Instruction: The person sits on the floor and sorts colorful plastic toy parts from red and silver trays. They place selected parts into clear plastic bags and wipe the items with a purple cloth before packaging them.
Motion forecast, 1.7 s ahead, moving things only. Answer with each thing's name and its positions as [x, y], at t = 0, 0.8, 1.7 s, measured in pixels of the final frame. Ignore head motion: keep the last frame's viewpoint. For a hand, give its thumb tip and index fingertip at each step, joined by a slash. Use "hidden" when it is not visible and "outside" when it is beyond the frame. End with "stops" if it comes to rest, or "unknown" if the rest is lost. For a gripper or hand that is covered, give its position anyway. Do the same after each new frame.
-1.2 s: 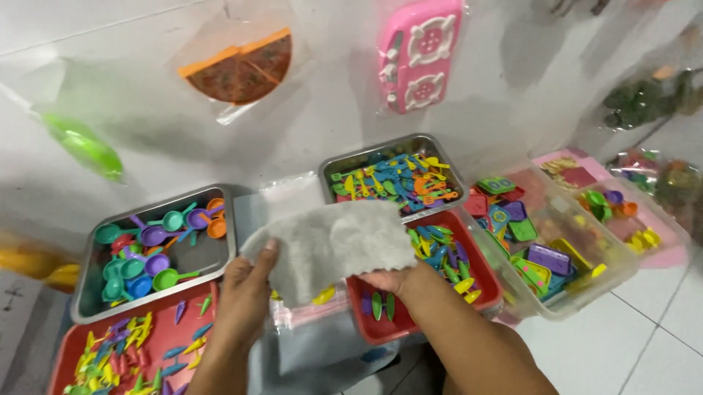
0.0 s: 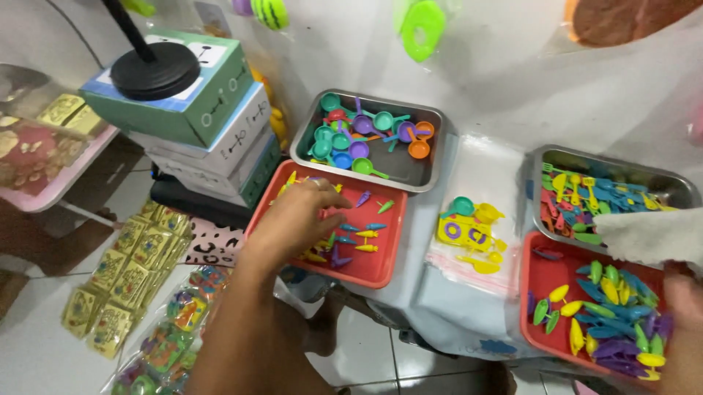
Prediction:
pale gray cloth: [661, 236] [674, 238] [550, 204]
small blue plastic toy part: [346, 234] [345, 227] [527, 208]
left hand: [344, 216]/[348, 208] [354, 235]/[342, 224] [523, 209]/[512, 203]
right hand: [691, 232]/[686, 210] outside [595, 221]/[549, 195]

